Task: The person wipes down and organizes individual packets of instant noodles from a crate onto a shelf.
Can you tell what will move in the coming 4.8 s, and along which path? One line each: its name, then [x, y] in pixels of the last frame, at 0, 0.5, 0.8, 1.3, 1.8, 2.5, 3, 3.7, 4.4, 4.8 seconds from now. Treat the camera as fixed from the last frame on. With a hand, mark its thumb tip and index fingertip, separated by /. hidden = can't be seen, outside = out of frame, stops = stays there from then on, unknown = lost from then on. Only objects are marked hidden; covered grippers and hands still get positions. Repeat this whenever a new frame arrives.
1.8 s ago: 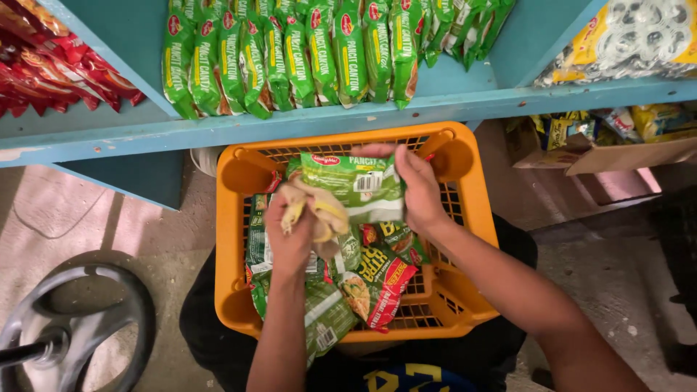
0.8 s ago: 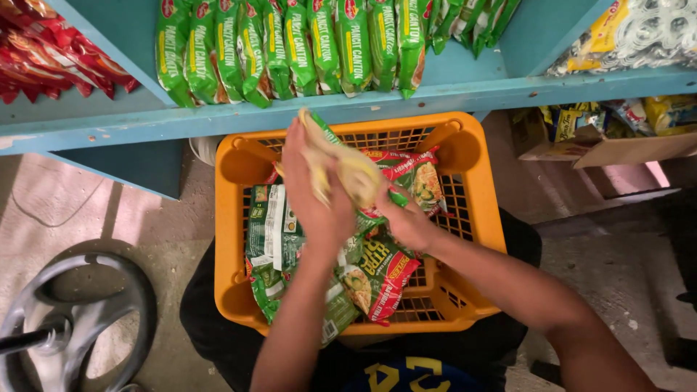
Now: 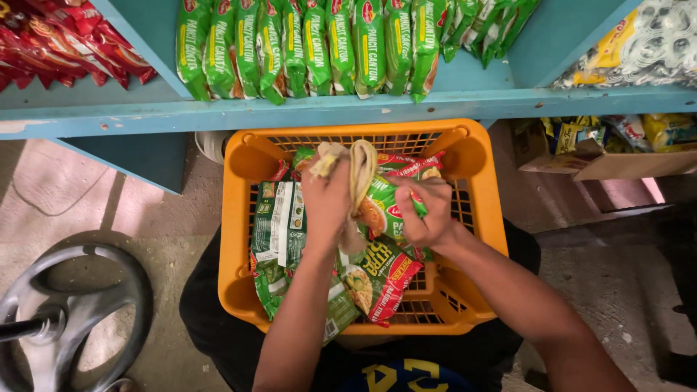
beige cloth with yellow trim: [354, 174] [408, 197] [369, 153] [362, 174] [381, 186] [382, 193] [306, 137] [337, 185] [391, 232] [381, 197]
green Pancit Canton noodle packet: [383, 207] [396, 157] [393, 189] [399, 168] [379, 144] [364, 145] [357, 190] [373, 176] [352, 166] [358, 158]
left hand: [348, 156]/[347, 155] [419, 193]/[377, 154] [362, 136]/[349, 130] [353, 170]/[350, 163] [383, 174]/[354, 130] [384, 192]/[342, 149] [300, 129]/[305, 129] [323, 178]/[315, 154] [390, 231]/[390, 207] [378, 195]/[338, 154]
right hand: [403, 186]/[391, 179] [431, 145]/[396, 154] [431, 143]/[419, 152] [439, 138]/[429, 150] [404, 178]/[374, 170] [401, 182]/[368, 171] [394, 177]/[361, 187] [410, 150]/[367, 155] [404, 170]/[361, 168] [374, 206]/[356, 187]

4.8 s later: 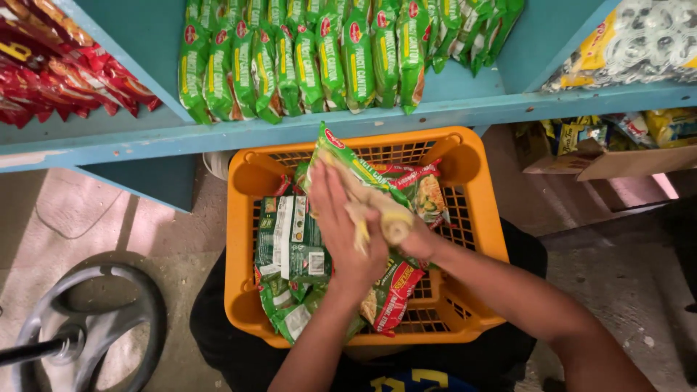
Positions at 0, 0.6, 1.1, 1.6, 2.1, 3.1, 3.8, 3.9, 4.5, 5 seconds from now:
beige cloth with yellow trim: [372, 207] [336, 179] [328, 190] [302, 208] [322, 208] [342, 213] [367, 271] stops
green Pancit Canton noodle packet: [357, 172] [368, 188] [361, 193] [355, 188] [366, 207] [366, 201] [491, 52] [465, 63] [465, 48] [458, 59]
left hand: [373, 205]/[334, 169] [337, 178]/[313, 157] [318, 180]/[301, 158] [309, 212]/[278, 204] [313, 187]/[315, 171] [314, 180]/[303, 149] [406, 239]/[402, 170] [427, 196]/[416, 133] [434, 86]/[465, 7] [439, 93]/[467, 11]
right hand: [375, 217]/[357, 200] [395, 181]/[355, 189] [384, 199]/[352, 204] [399, 171]/[355, 174] [398, 173]/[363, 182] [381, 211]/[357, 224] [520, 59]/[491, 52] [489, 54]/[466, 48] [440, 87]/[472, 23] [441, 92]/[461, 35]

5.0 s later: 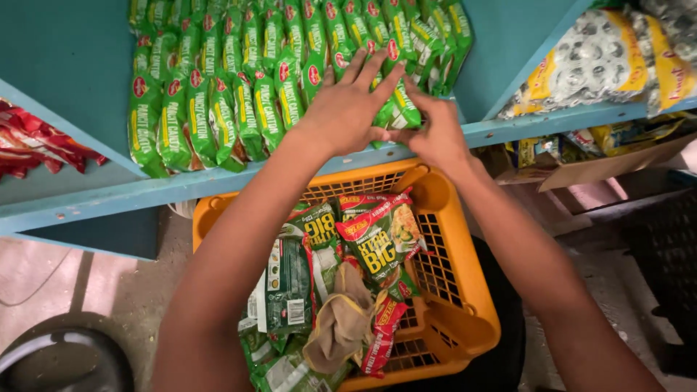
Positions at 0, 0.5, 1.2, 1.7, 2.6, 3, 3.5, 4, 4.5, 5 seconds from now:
beige cloth with yellow trim: [339, 321] [339, 321] [339, 321] [339, 321] [339, 321] [339, 321] [339, 321] [339, 321] [350, 333] [203, 333]
green Pancit Canton noodle packet: [400, 107] [402, 109] [414, 104] [406, 100] [375, 88] [382, 102] stops
left hand: [386, 140]/[401, 64] [381, 137]/[399, 66] [406, 129]/[412, 75] [394, 136]/[406, 88] [380, 109]/[367, 39] [376, 115]/[358, 51] [243, 109]/[216, 63] [220, 109]/[185, 67] [349, 381]/[347, 353] [217, 367]/[195, 373]
right hand: [389, 137]/[400, 84] [404, 143]/[409, 81] [412, 134]/[427, 115] [400, 133]/[410, 120] [367, 87]/[371, 37] [359, 87]/[361, 53] [319, 115]/[315, 56] [299, 118]/[300, 61] [359, 276]/[354, 266] [310, 299]/[293, 258]

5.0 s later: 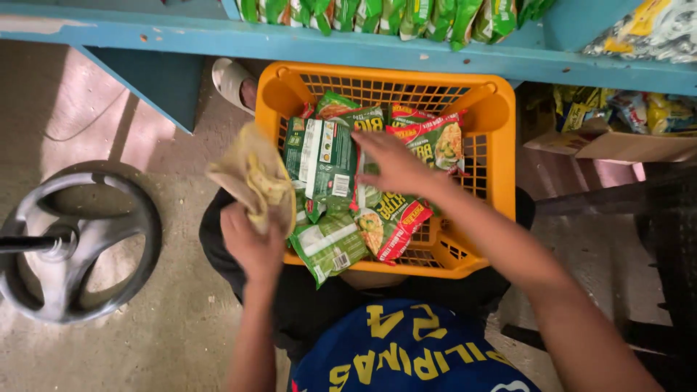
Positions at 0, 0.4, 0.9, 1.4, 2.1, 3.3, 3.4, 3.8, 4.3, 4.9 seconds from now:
beige cloth with yellow trim: [256, 180] [249, 197] [322, 185] [359, 179] [280, 208] [449, 52] [410, 35] [407, 9] [373, 3] [403, 84]
green Pancit Canton noodle packet: [368, 191] [370, 200] [444, 182] [389, 205] [400, 218] [447, 98] [452, 83] [410, 81] [397, 82] [357, 51]
left hand: [267, 209]/[248, 207] [281, 219]/[265, 226] [339, 238]/[326, 206] [335, 184]/[348, 182] [206, 209]/[234, 198] [463, 92]/[444, 32] [433, 55]/[405, 4] [391, 2]/[383, 17] [330, 10]/outside [390, 95]/[399, 79]
right hand: [360, 179]/[355, 134] [386, 212]/[386, 177] [442, 180]/[462, 150] [405, 199]/[416, 179] [425, 212]/[424, 199] [472, 53]/[454, 54] [478, 43]/[460, 48] [467, 31]/[430, 23] [446, 30]/[405, 33] [426, 43]/[382, 37]

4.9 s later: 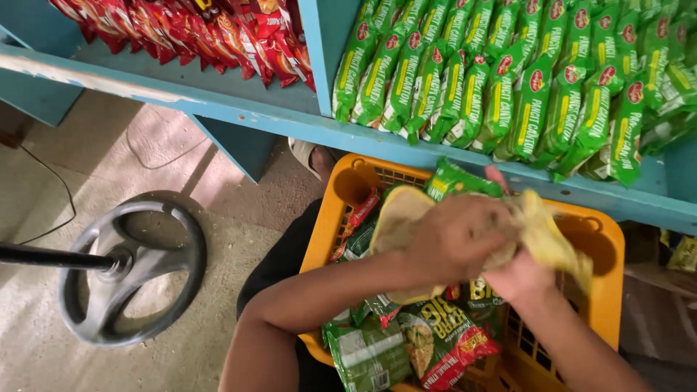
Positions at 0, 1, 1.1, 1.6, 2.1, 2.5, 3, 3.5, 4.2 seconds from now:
beige cloth with yellow trim: [506, 234] [433, 262] [430, 270] [527, 225] [450, 268] [442, 269] [530, 206] [463, 244] [512, 192]
green Pancit Canton noodle packet: [460, 187] [494, 234] [495, 236] [460, 223] [489, 246] [493, 241] [502, 211] [510, 224] [482, 218]
left hand: [491, 243]/[507, 236] [474, 192]/[466, 185] [463, 185]/[454, 200] [515, 297]/[529, 241] [486, 203]/[483, 195] [451, 177]/[458, 191] [530, 269]/[524, 214] [478, 174]/[481, 164] [518, 247]/[507, 194]
right hand: [538, 199]/[485, 175] [555, 211]/[536, 210] [556, 209]/[535, 208] [521, 244]/[506, 233] [525, 217]/[489, 222] [531, 225]/[505, 228] [548, 220]/[513, 206] [542, 193]/[520, 190] [529, 207]/[518, 211]

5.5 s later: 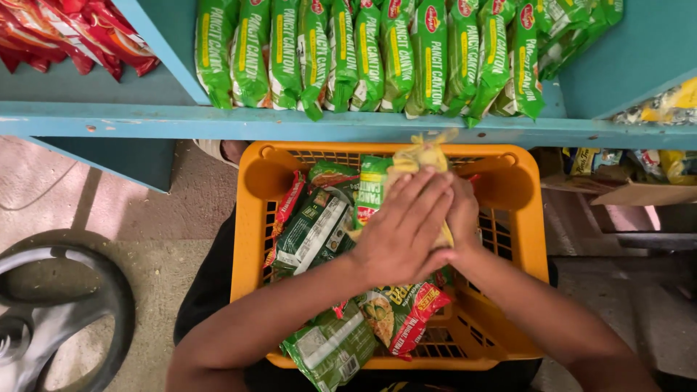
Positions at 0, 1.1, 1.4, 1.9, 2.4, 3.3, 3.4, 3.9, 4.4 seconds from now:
beige cloth with yellow trim: [423, 166] [408, 162] [447, 200] [419, 182] [393, 226] [382, 241] [383, 243] [426, 162] [395, 230]
green Pancit Canton noodle packet: [381, 187] [433, 197] [384, 187] [454, 184] [444, 184] [411, 222] [416, 225] [446, 191] [419, 217]
left hand: [454, 246]/[436, 180] [442, 229]/[418, 174] [470, 260]/[450, 182] [410, 207]/[424, 145] [408, 212]/[401, 159] [378, 172]/[379, 168] [362, 157]/[373, 157] [452, 243]/[419, 173] [394, 178]/[391, 171]
right hand: [449, 176]/[441, 170] [454, 175]/[452, 171] [446, 189]/[435, 186] [480, 144]/[454, 148] [492, 158]/[480, 172] [424, 191]/[410, 206] [430, 195]/[404, 196] [492, 162]/[480, 167] [445, 183]/[439, 211]

